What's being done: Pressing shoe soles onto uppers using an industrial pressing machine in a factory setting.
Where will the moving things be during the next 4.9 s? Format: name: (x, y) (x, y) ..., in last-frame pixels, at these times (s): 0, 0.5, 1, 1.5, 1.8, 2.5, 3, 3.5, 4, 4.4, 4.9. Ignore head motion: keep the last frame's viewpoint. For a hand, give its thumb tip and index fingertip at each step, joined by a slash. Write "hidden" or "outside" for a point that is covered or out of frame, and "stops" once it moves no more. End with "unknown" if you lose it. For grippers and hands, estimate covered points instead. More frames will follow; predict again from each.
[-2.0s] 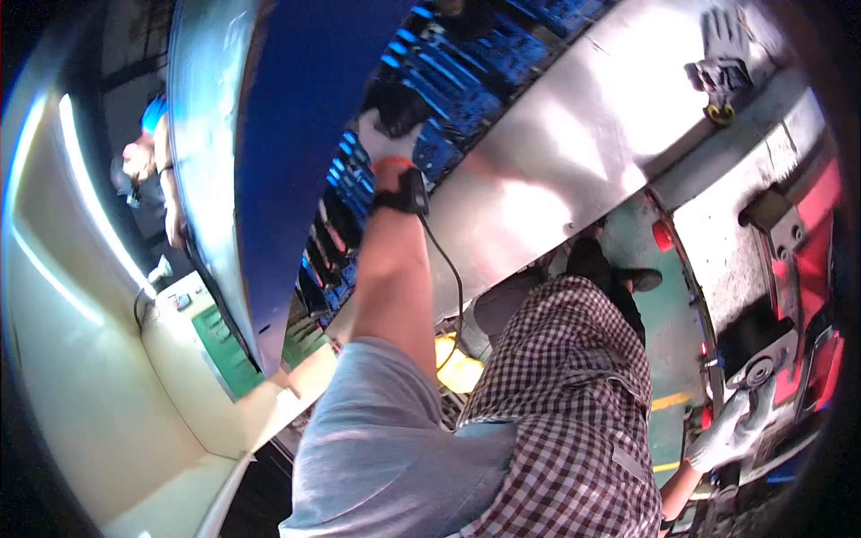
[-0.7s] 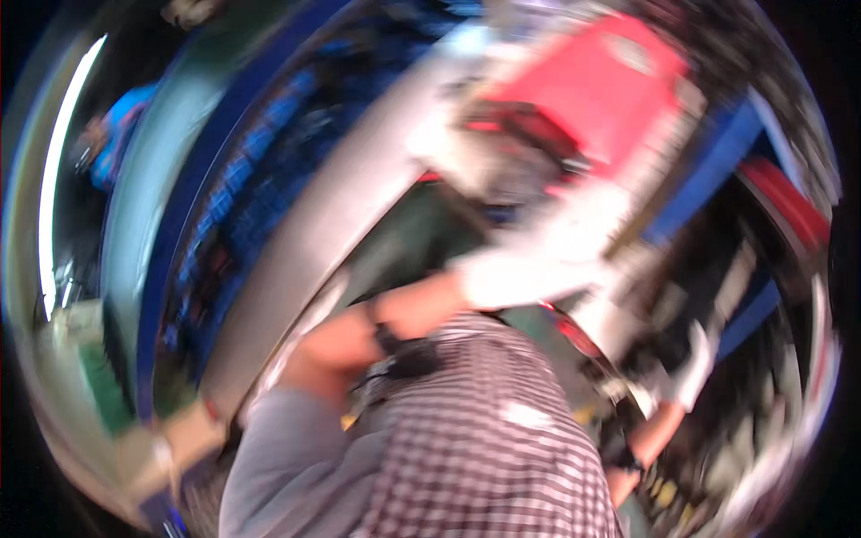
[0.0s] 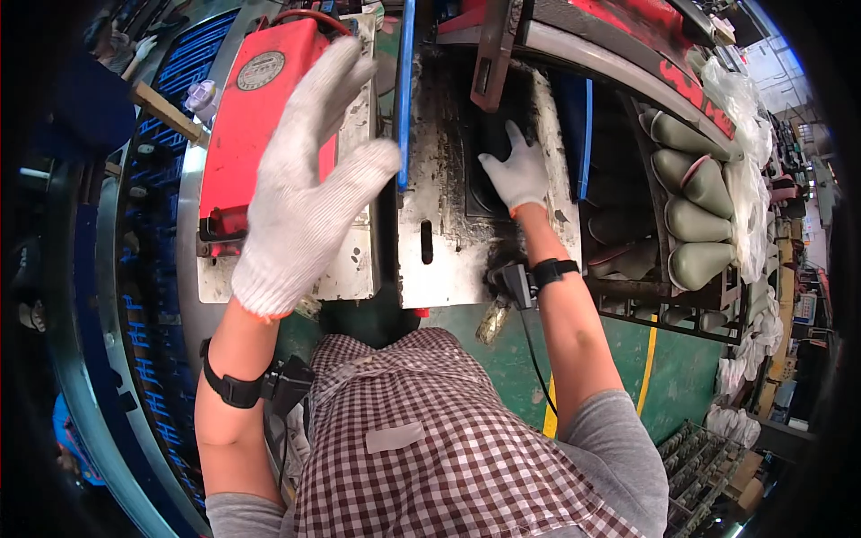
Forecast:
red press lid with gray round label: (256, 132) (256, 132) (256, 132) (256, 132) (256, 132) (210, 159) (219, 155) (190, 157) (129, 95) (100, 126) (100, 126)
red press lid with white round label: (612, 40) (623, 43) (630, 89) (518, 126) (502, 131) (485, 142) stops
metal latch with taped handle: (307, 307) (307, 307) (307, 307) (307, 307) (307, 307) (307, 307) (236, 293) (262, 281) (276, 275) stops
black shoe on green last: hidden hidden hidden hidden hidden hidden hidden hidden (261, 139) (282, 145) (204, 279)
left hand: (392, 155)/(343, 52) (693, 24)/outside (659, 39)/outside (518, 232)/(547, 218) (498, 241)/(516, 236) (273, 235)/(272, 218) (292, 239)/(271, 236) (267, 223)/(250, 214) (123, 73)/(106, 25) (122, 239)/(105, 212) (145, 250)/(171, 226)
right hand: (486, 154)/(514, 122) (479, 167)/(507, 129) (490, 161)/(528, 136) (522, 319)/(498, 318) (541, 316)/(500, 319) (374, 295)/(372, 295) (275, 316)/(286, 317) (244, 326)/(258, 337) (251, 174)/(281, 129) (304, 152)/(305, 144) (250, 290)/(246, 265)

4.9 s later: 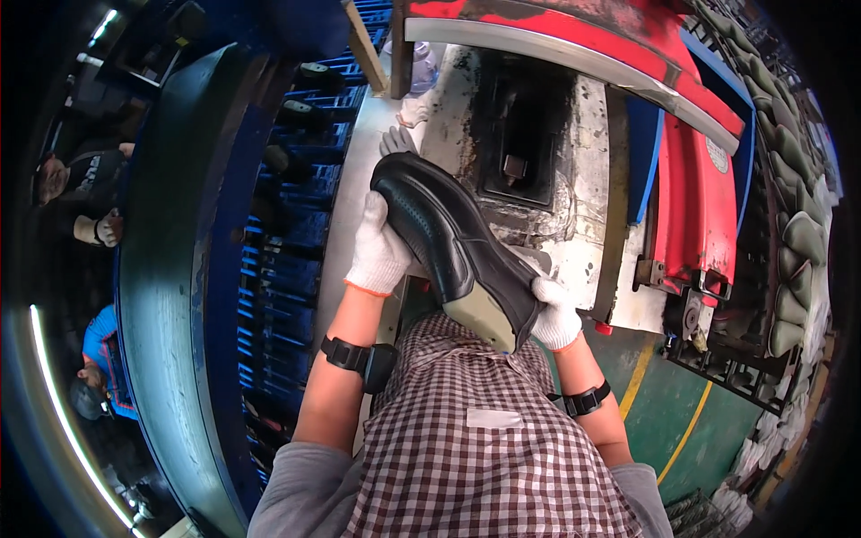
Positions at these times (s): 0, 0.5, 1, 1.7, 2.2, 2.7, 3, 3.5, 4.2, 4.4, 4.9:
black shoe on green last: (455, 249) (414, 270) (352, 264) (271, 249) hidden hidden hidden hidden hidden hidden hidden
black shoe on green last: hidden hidden hidden hidden hidden hidden hidden hidden (274, 339) (301, 330) (438, 194)
left hand: (365, 190)/(398, 173) (319, 224)/(356, 201) (329, 288)/(358, 254) (268, 246)/(259, 244) (377, 311)/(351, 285) (400, 314)/(359, 277) (393, 315)/(353, 281) (314, 310)/(294, 312) (263, 349)/(268, 340) (310, 353)/(315, 335) (417, 262)/(399, 208)
right hand: (540, 279)/(500, 247) (491, 282)/(454, 259) (390, 291)/(382, 255) (515, 260)/(519, 242) (519, 261)/(522, 244) (525, 257)/(525, 240) (510, 257)/(511, 242) (522, 255)/(520, 237) (522, 256)/(523, 237) (524, 258)/(522, 241) (455, 238)/(475, 186)

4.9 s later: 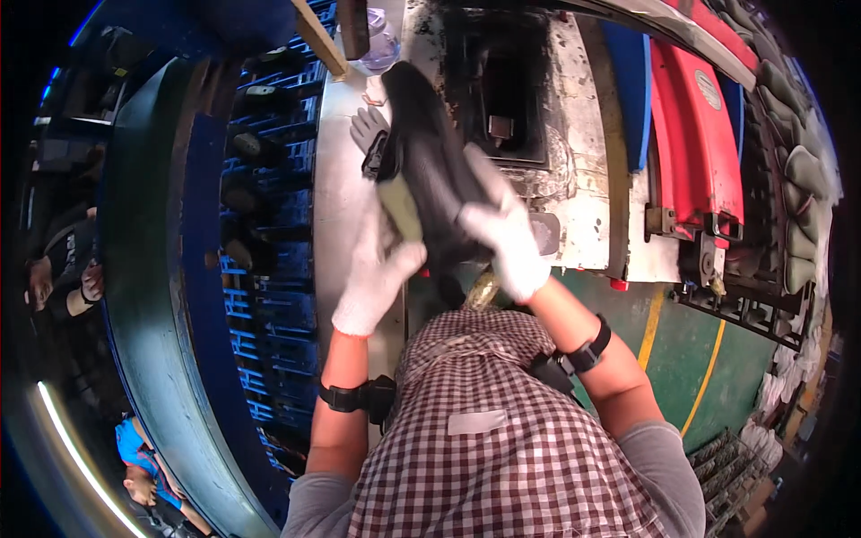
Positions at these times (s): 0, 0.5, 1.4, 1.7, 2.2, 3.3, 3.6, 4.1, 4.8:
red press lid with gray round label: (702, 24) (702, 24) (554, 93) (528, 51) (513, 78) (518, 83) stops
red press lid with white round label: (696, 141) (696, 141) (696, 141) (696, 141) (696, 141) (696, 141) (699, 138) (709, 130) (743, 66)
metal latch with taped handle: (541, 235) (541, 235) (541, 235) (524, 232) stops
black shoe on green last: (430, 168) (514, 72) hidden hidden hidden hidden hidden hidden hidden
left hand: (420, 248)/(389, 191) (360, 163)/(281, 107) (638, 54)/(603, 33) (590, 166)/(568, 151) (555, 201)/(535, 189) (637, 197)/(641, 175) (706, 253)/(723, 231) (747, 239)/(761, 231) (701, 106)/(677, 97)
right hand: (458, 215)/(471, 153) (490, 114)/(506, 76) (516, 296)/(509, 287) (499, 290)/(475, 268) (512, 261)/(480, 267) (711, 263)/(707, 266) (700, 291)/(702, 281) (687, 257)/(693, 245) (722, 197)/(704, 178)

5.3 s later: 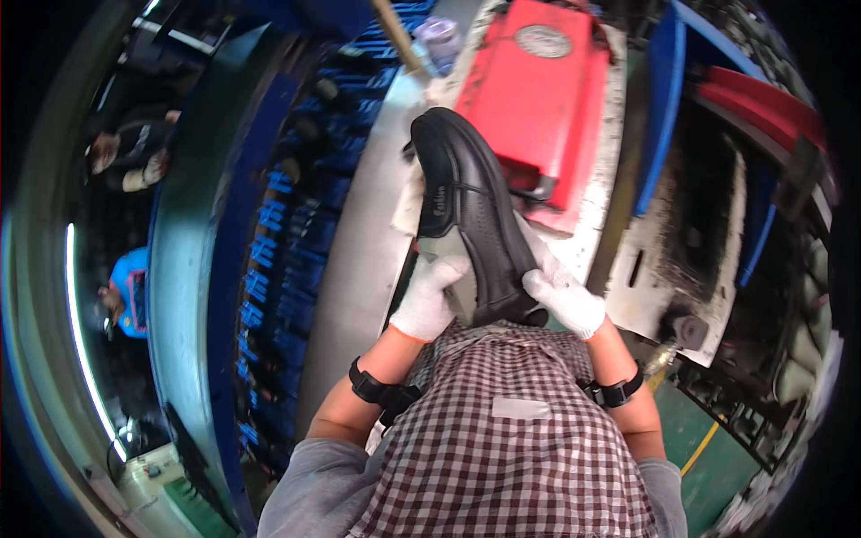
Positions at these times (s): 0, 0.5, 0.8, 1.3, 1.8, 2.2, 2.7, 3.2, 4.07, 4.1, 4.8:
black shoe on green last: (471, 215) (315, 254) (293, 222) hidden hidden hidden hidden hidden hidden hidden hidden
left hand: (460, 262)/(475, 236) (312, 250)/(312, 249) (289, 216)/(288, 220) (323, 226)/(298, 222) (455, 238)/(461, 206) (485, 261)/(500, 234) (524, 277)/(541, 257) (449, 251)/(447, 226) (390, 305)/(372, 295) (391, 302)/(373, 295) (400, 305)/(370, 283)
right hand: (523, 277)/(508, 217) (466, 311)/(458, 278) (474, 324)/(480, 305) (506, 325)/(510, 316) (562, 321)/(562, 315) (613, 319)/(607, 319) (586, 328)/(582, 333) (557, 284)/(552, 269) (511, 256)/(515, 235) stops

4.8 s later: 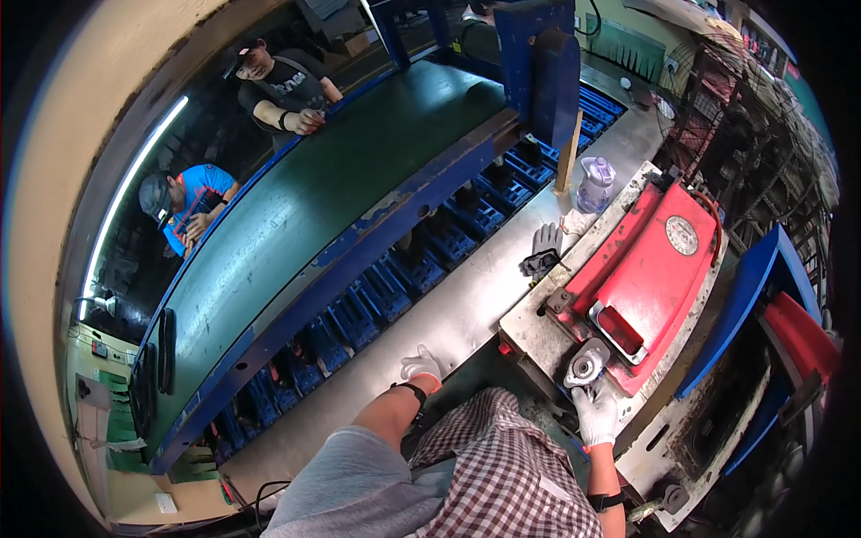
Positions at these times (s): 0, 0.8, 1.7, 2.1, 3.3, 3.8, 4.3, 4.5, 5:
black shoe on green last: hidden hidden hidden hidden hidden (366, 312) (581, 344) (683, 412) (737, 397)
left hand: (431, 379)/(414, 346) (424, 377)/(411, 346) (429, 384)/(407, 346) (427, 365)/(406, 345) (343, 300)/(343, 289) (355, 315)/(361, 314) (535, 385)/(563, 354) (649, 426)/(654, 379) (791, 368)/(801, 305)
right hand: (576, 392)/(584, 376) (574, 390)/(581, 375) (574, 389)/(581, 377) (573, 391)/(582, 386) (592, 430)/(596, 422) (573, 405)/(588, 395) (592, 439)/(629, 392) (665, 460)/(687, 421) (705, 417)/(727, 401)

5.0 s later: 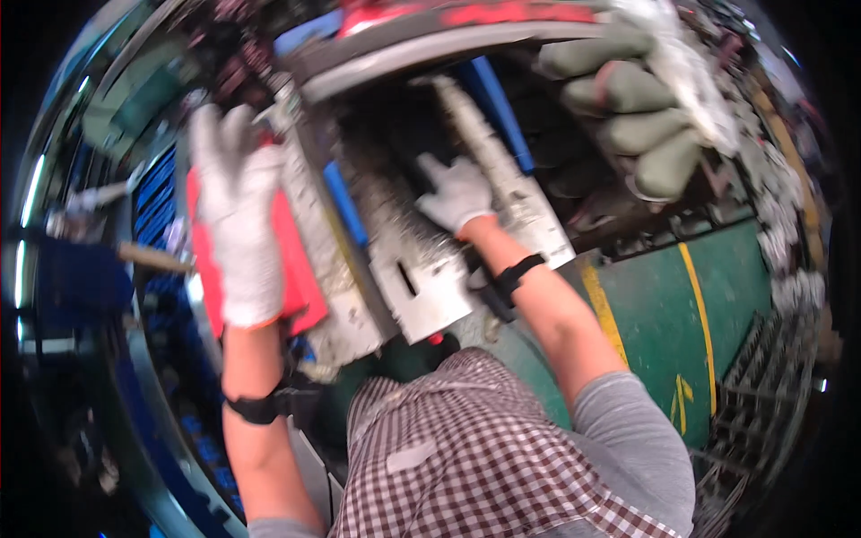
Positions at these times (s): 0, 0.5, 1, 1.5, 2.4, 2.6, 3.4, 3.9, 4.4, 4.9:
red press lid with gray round label: (285, 262) (285, 262) (285, 262) (285, 262) (156, 307) (134, 349) (149, 346) stops
red press lid with white round label: (457, 30) (411, 36) (438, 148) (421, 154) (415, 148) stops
metal latch with taped handle: (284, 367) (284, 367) (284, 367) (284, 367) (284, 367) (308, 363) stops
left hand: (252, 149)/(203, 113) outside (438, 215)/(452, 189) (445, 252)/(458, 232) (272, 340)/(262, 329) (285, 333)/(275, 330) (293, 330)/(288, 323) stops
right hand: (425, 200)/(422, 161) (418, 199)/(426, 162) (491, 309)/(483, 312) (516, 299)/(505, 304) (327, 366)/(330, 357) (327, 377)/(326, 350) (326, 367)/(321, 354) stops

